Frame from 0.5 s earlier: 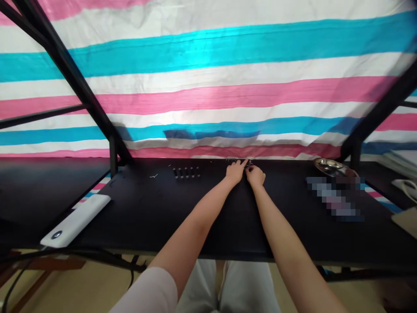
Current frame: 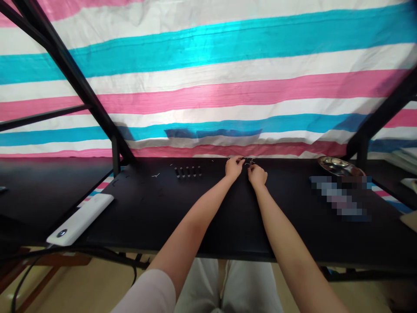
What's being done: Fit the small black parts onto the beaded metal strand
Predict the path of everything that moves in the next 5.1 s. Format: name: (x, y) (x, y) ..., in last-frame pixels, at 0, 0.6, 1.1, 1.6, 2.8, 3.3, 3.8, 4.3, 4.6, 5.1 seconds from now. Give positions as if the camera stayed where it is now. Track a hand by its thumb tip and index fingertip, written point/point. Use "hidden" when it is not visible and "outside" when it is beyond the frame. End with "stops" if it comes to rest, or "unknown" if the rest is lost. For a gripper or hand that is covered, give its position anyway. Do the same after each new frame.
small black part with silvery tip: (244, 163) (235, 164) (218, 173) (201, 173) (206, 171) stops
left hand: (244, 160)/(243, 158) (237, 165)/(237, 161) (217, 176)/(216, 173) (187, 169)/(194, 174) (224, 195)/(225, 184) (226, 196)/(225, 184) (224, 195)/(223, 183) (223, 194)/(223, 183) (223, 194)/(223, 183) (208, 180)/(212, 178)
right hand: (249, 169)/(250, 169) (243, 169)/(243, 170) (219, 177)/(220, 178) (205, 176)/(208, 177) (235, 188)/(235, 178) stops

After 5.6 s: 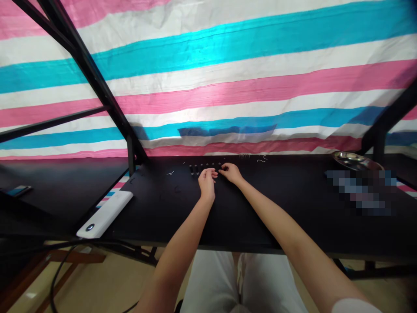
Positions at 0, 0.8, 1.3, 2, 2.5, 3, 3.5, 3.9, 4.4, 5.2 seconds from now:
small black part with silvery tip: (219, 169) (235, 175) (240, 170) (238, 178) (262, 163) stops
small black part with silvery tip: (214, 168) (214, 168) (214, 168) (214, 168) (214, 168) (214, 168) (214, 168) (214, 168) (214, 168) (235, 172)
left hand: (211, 170)/(214, 170) (230, 172)/(229, 173) (228, 172)/(226, 174) (237, 179)/(234, 180) (233, 180)/(233, 182) (234, 182)/(235, 184) (234, 183)/(236, 184) (234, 182)/(235, 184) (225, 176)/(226, 172) (229, 173)/(229, 171)
right hand: (220, 171)/(221, 170) (238, 175)/(238, 174) (246, 168)/(245, 168) (233, 187)/(236, 188) (259, 166)/(262, 169) (260, 164)/(263, 166) (259, 165)/(261, 166) (264, 166)/(262, 165) (268, 171)/(269, 170) (242, 175)/(240, 172)

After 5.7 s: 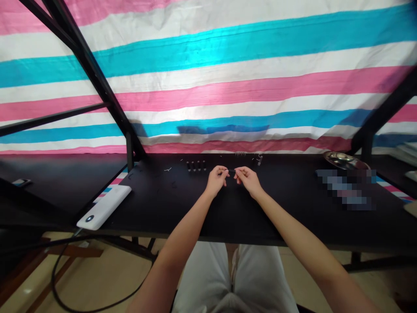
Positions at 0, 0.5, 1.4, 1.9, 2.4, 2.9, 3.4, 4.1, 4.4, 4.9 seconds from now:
small black part with silvery tip: (231, 170) (237, 166) (233, 174) (255, 164) stops
left hand: (229, 170)/(226, 171) (229, 171)/(226, 171) (235, 177)/(232, 176) (231, 175)/(229, 179) (232, 178)/(231, 181) (231, 178)/(231, 182) (231, 178)/(231, 182) (231, 178)/(231, 182) (216, 171)/(211, 164) (207, 166)/(206, 162)
right hand: (236, 170)/(236, 171) (243, 166)/(242, 166) (231, 181)/(233, 183) (250, 171)/(254, 174) (253, 165)/(258, 168) (257, 164)/(259, 167) (253, 165)/(256, 168) (257, 167)/(258, 168) (257, 168)/(261, 167) (249, 173)/(253, 179)

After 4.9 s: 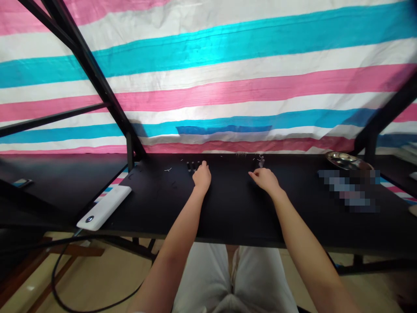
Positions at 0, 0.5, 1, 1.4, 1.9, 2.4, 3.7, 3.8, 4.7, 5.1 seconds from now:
small black part with silvery tip: (204, 163) (232, 173) (234, 173) (234, 171) (229, 172) (237, 170) (256, 164) stops
left hand: (208, 167)/(207, 162) (231, 173)/(229, 172) (231, 171)/(229, 174) (229, 171)/(229, 178) (222, 166)/(224, 178) (227, 169)/(222, 181) (234, 179)/(232, 186) (234, 179)/(232, 186) (228, 176)/(227, 181) (206, 172)/(196, 158)
right hand: (250, 173)/(254, 180) (236, 172)/(236, 174) (238, 170)/(238, 172) (238, 170)/(237, 172) (237, 173)/(234, 171) (237, 174)/(235, 174) (254, 168)/(255, 170) (255, 169)/(256, 170) (259, 173)/(265, 172) (251, 173)/(252, 177)

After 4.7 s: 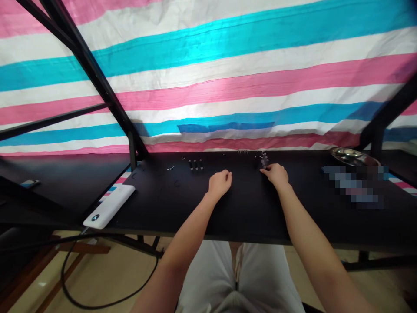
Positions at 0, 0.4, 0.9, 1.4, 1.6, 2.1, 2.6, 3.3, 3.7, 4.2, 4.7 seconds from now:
small black part with silvery tip: (201, 163) (200, 163) (223, 163) (235, 166) (237, 166) (236, 166) (234, 169) (235, 171) (236, 176) (236, 173) (241, 173)
left hand: (230, 174)/(229, 178) (208, 170)/(197, 156) (218, 165)/(218, 163) (232, 168)/(228, 167) (232, 169)/(229, 167) (232, 169)/(229, 167) (230, 167)/(229, 167) (234, 172)/(233, 171) (236, 175)/(237, 176) (236, 176)/(235, 172) (240, 176)/(239, 176)
right hand: (262, 170)/(267, 169) (253, 171)/(254, 174) (242, 171)/(241, 165) (241, 167)/(241, 169) (242, 167)/(242, 170) (243, 167)/(242, 168) (239, 170)/(239, 171) (240, 173)/(239, 173) (234, 181)/(240, 183) (236, 179)/(240, 182) (241, 177)/(245, 180)

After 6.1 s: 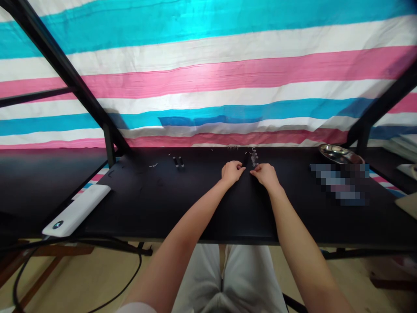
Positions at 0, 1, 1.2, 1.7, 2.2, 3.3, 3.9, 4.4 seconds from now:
small black part with silvery tip: (181, 162) (181, 162) (181, 162) (181, 162) (182, 162) (222, 170) stops
left hand: (245, 168)/(243, 167) (247, 169)/(243, 167) (244, 175)/(239, 171) (186, 176)/(179, 162) (190, 167)/(185, 164) (220, 168)/(217, 169) (221, 168)/(217, 175) (220, 169)/(219, 175)
right hand: (251, 172)/(254, 174) (250, 170)/(254, 169) (251, 174)/(256, 173) (236, 176)/(243, 181) (233, 177)/(240, 182) (226, 171)/(226, 170) (229, 169)/(230, 169) (230, 168)/(230, 169)

